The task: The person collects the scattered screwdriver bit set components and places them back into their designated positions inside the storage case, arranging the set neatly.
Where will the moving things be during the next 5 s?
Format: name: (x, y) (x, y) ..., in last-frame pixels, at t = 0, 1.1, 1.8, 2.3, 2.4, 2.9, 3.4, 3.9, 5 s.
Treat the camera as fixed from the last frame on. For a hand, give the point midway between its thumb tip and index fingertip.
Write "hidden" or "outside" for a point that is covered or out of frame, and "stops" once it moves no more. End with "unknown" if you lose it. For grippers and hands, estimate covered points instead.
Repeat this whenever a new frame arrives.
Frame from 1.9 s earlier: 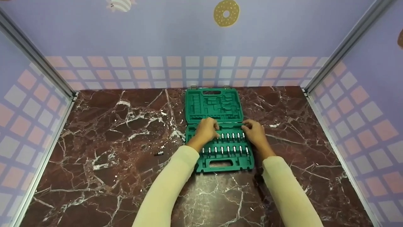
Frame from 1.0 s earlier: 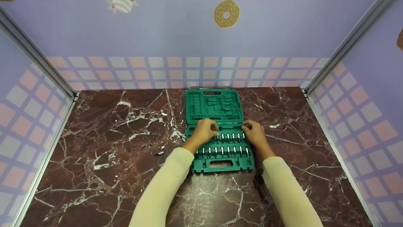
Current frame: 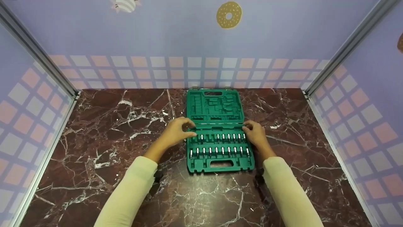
silver and black socket bit: (160, 153) (160, 153) (162, 152) (169, 148) (171, 147) (181, 138) (196, 134) (208, 132) (213, 137)
left hand: (194, 128) (164, 149) (162, 150) (169, 146) (170, 145) (178, 136) (195, 133) (207, 130) (213, 132)

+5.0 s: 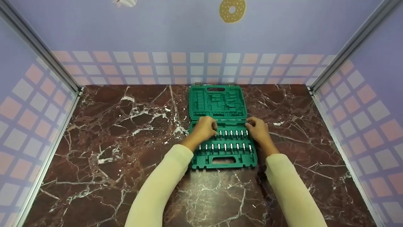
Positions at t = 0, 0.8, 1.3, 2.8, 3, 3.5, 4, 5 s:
left hand: (215, 129) (214, 126) (214, 126) (185, 128) (185, 130) (186, 133) (186, 134) (187, 129)

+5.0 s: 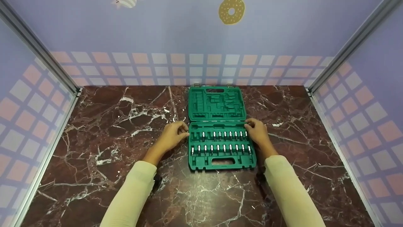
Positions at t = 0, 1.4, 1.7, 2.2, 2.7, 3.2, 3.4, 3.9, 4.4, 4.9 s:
silver and black socket bit: (188, 132) (209, 132) stops
left hand: (187, 130) (209, 129) (209, 130) (209, 128) (208, 127) (208, 126) (208, 123) (199, 106) (188, 106) (189, 108)
right hand: (243, 120) (243, 121) (243, 120) (243, 120) (243, 120) (243, 120) (241, 118) (239, 106) (241, 106) (242, 109)

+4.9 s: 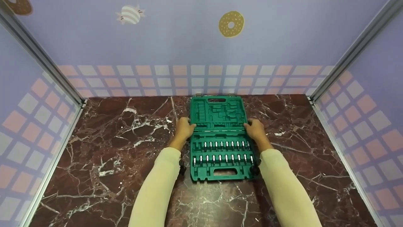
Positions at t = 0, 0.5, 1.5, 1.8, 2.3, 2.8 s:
left hand: (191, 119) (192, 116) (192, 108) (191, 104) (193, 108) (193, 113)
right hand: (244, 119) (246, 117) (251, 110) (253, 108) (254, 113) (256, 117)

